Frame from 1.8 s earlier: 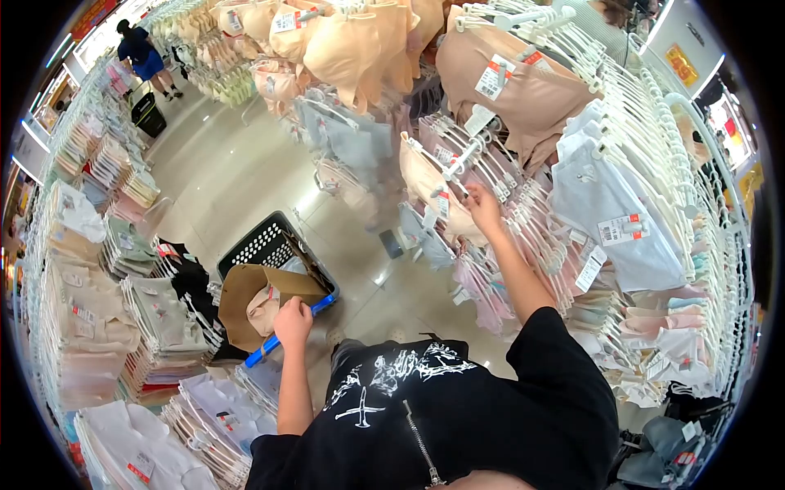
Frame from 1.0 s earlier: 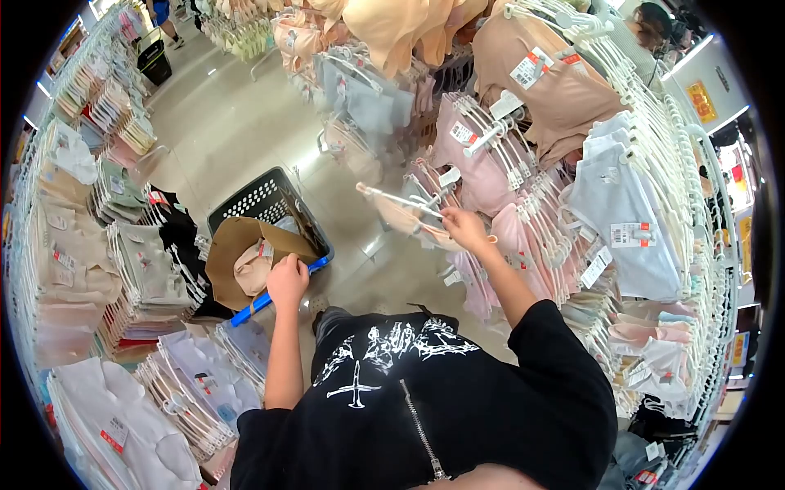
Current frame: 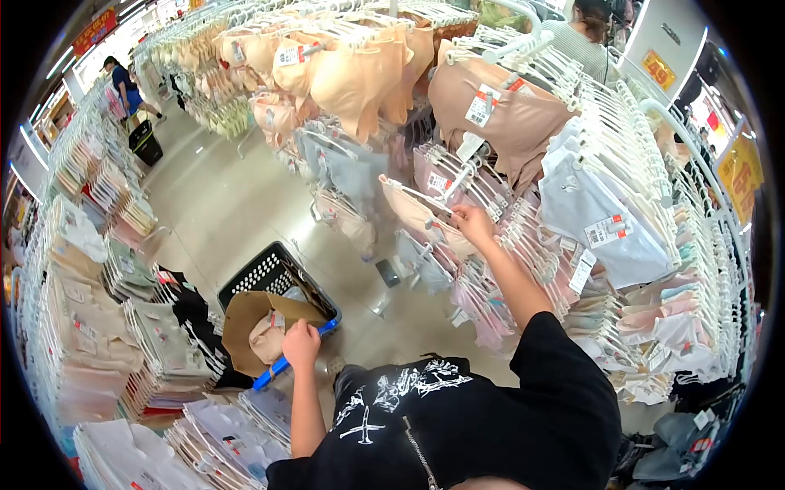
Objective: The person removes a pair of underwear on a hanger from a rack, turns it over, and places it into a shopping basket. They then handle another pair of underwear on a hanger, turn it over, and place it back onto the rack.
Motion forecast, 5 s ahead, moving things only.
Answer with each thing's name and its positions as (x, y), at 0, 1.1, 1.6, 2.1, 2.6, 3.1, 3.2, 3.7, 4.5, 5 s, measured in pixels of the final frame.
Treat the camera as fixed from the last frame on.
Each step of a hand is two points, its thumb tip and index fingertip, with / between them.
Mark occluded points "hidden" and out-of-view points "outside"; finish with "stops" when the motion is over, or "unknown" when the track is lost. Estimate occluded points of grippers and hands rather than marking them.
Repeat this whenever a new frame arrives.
peach bra on white hanger: (428, 218) (481, 98) (434, 155) (477, 124) (424, 145) (415, 337) (433, 330) (447, 244) (413, 199) (414, 213)
tan and peach bras on hangers: (497, 113) (497, 113) (497, 113) (497, 113) (497, 113) (497, 113) (497, 113) (505, 99) (508, 131) (510, 129)
right hand: (454, 216)/(455, 210) (526, 98)/(524, 93) (497, 113)/(496, 106) (524, 106)/(525, 101) (493, 135)/(492, 125) (498, 312)/(499, 314) (511, 320)/(510, 325) (510, 278)/(506, 284) (468, 218)/(468, 227) (467, 238)/(465, 241)

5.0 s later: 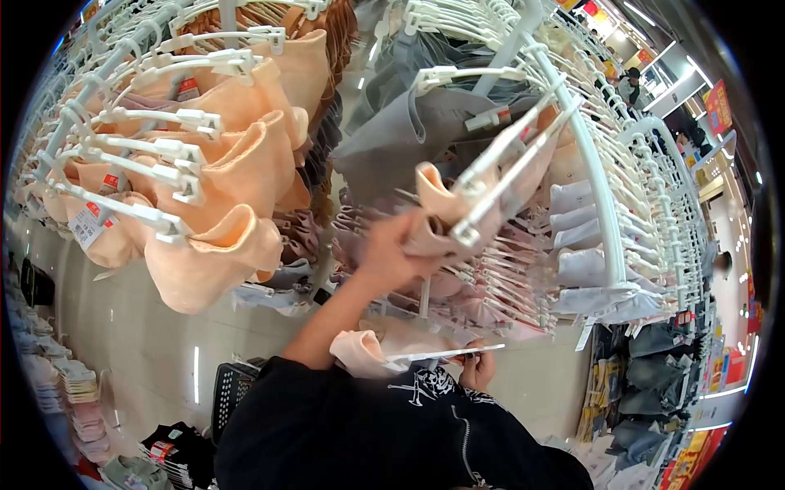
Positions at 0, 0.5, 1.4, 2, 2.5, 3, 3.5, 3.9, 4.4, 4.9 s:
peach bra on white hanger: (399, 352) (424, 327) (441, 185) (449, 184) stops
tan and peach bras on hangers: (488, 190) (471, 179) (500, 132) stops
left hand: (441, 257)/(433, 216) (382, 182)/(374, 173) (357, 207)/(353, 193) (374, 270)/(368, 248) (406, 275)/(411, 260) (405, 244)/(403, 228) (388, 237)/(382, 219) (399, 215)/(401, 209) (369, 254)/(372, 243) (324, 317)/(321, 303)
right hand: (468, 351)/(465, 351) (542, 327)/(547, 320) (574, 207)/(584, 189) (446, 290)/(452, 276) (440, 274)/(444, 261) (435, 256)/(447, 227) (442, 262)/(451, 235) (444, 240)/(445, 220) (446, 231)/(438, 215) (460, 291)/(460, 282)

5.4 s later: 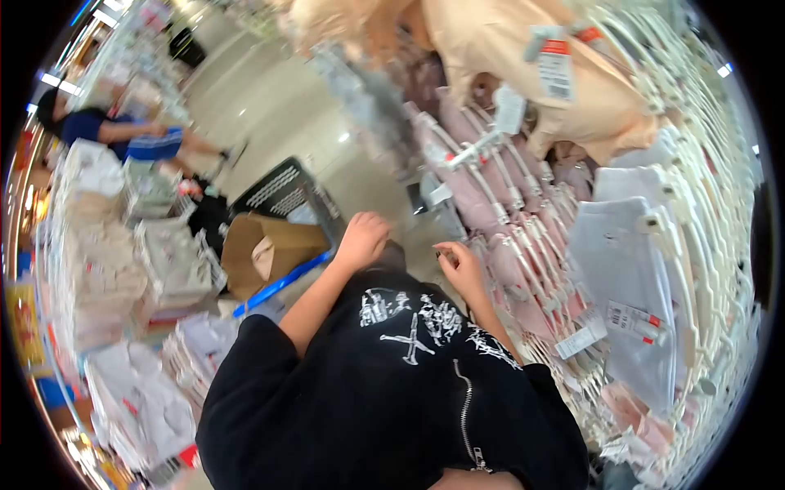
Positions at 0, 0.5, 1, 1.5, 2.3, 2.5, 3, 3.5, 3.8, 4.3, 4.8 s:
cream bra with price tag: (263, 256) (263, 256) (263, 256) (276, 249) (210, 243) (235, 239) (366, 259) (370, 310) (373, 302) (355, 290) (354, 281)
white plastic clip hanger: hidden hidden hidden hidden hidden hidden hidden (232, 239) (236, 241) (218, 242) (193, 237)
left hand: (384, 237)/(390, 228) (304, 261)/(308, 256) (266, 263)/(265, 255) (271, 260)/(269, 258) (225, 236)/(234, 227) (217, 275)/(223, 262) (210, 239)/(212, 232) (239, 257)/(237, 257) (246, 248)/(247, 252) (223, 246)/(223, 248) (191, 224)/(189, 224)
right hand: (444, 258)/(439, 249) (401, 291)/(394, 290) (352, 274)/(350, 275) (388, 324)/(385, 325) (356, 281)/(358, 277) (303, 276)/(305, 254) (386, 262)/(396, 260) (366, 325)/(381, 316) (367, 318)/(383, 318) (355, 307)/(366, 310) (371, 291)/(379, 295)

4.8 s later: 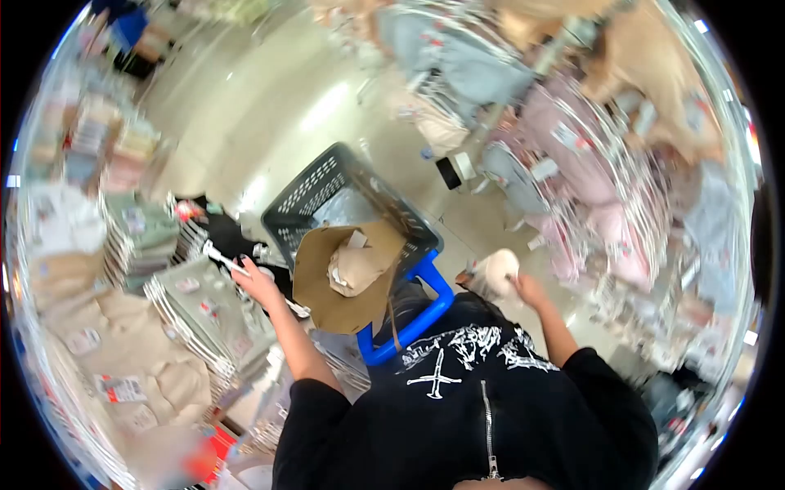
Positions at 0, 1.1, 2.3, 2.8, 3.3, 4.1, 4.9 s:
cream bra with price tag: (494, 273) (617, 429) (615, 431) (610, 451) (618, 444) (611, 454) outside
white plastic clip hanger: (249, 277) (632, 387) (639, 395) (638, 432) (644, 434) (633, 437) outside
left hand: (244, 258)/(235, 260) (614, 398)/(636, 389) (633, 398)/(635, 396) (635, 433)/(635, 431) (639, 437)/(639, 434) (630, 438)/(631, 437) (595, 489)/(593, 488)
right hand: (509, 278)/(510, 280) (613, 437)/(624, 431) (597, 460)/(597, 464) (589, 471)/(589, 473) (593, 460)/(591, 461) (591, 472)/(591, 471) outside

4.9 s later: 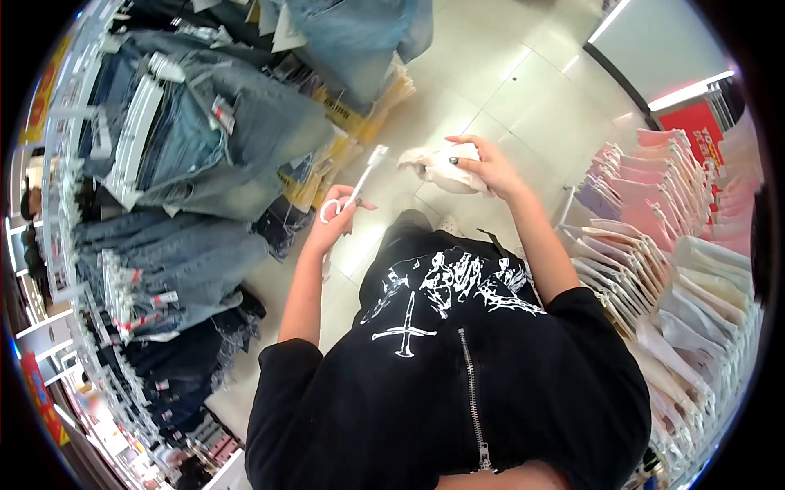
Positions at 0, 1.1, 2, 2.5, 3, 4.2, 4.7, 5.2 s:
cream bra with price tag: (446, 168) (517, 7) (623, 14) (657, 41) (680, 55) (730, 130) (741, 169) (745, 194)
white plastic clip hanger: (346, 206) (512, 7) (614, 4) (652, 35) (681, 49) (727, 117) (739, 154) (745, 181)
left hand: (357, 205)/(359, 197) outside (615, 6)/(615, 3) (653, 37)/(653, 38) (680, 49)/(682, 51) (728, 124)/(728, 123) (740, 161)/(739, 161) (744, 186)/(747, 193)
right hand: (457, 160)/(449, 142) (540, 14)/(539, 17) (632, 23)/(629, 10) (667, 45)/(670, 41) (686, 62)/(685, 63) (738, 138)/(736, 139) (745, 174)/(743, 174) (748, 208)/(747, 205)

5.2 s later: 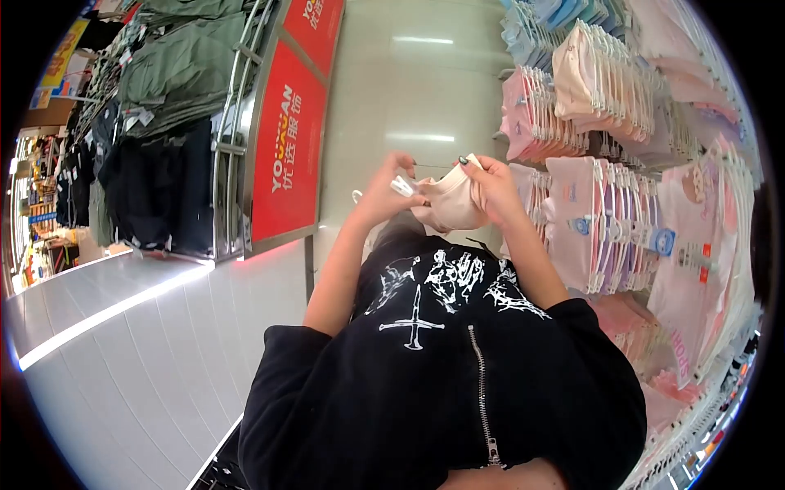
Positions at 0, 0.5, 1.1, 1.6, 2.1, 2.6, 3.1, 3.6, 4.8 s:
cream bra with price tag: (451, 200) (412, 115) (409, 16) outside outside outside outside outside outside
white plastic clip hanger: (396, 187) (357, 113) (355, 26) outside outside outside outside outside hidden
left hand: (425, 200)/(413, 163) (376, 112)/(366, 99) (395, 7)/(392, 9) outside outside outside outside outside outside
right hand: (465, 160)/(458, 163) (422, 91)/(419, 92) (415, 3)/(411, 5) outside outside outside outside outside unknown

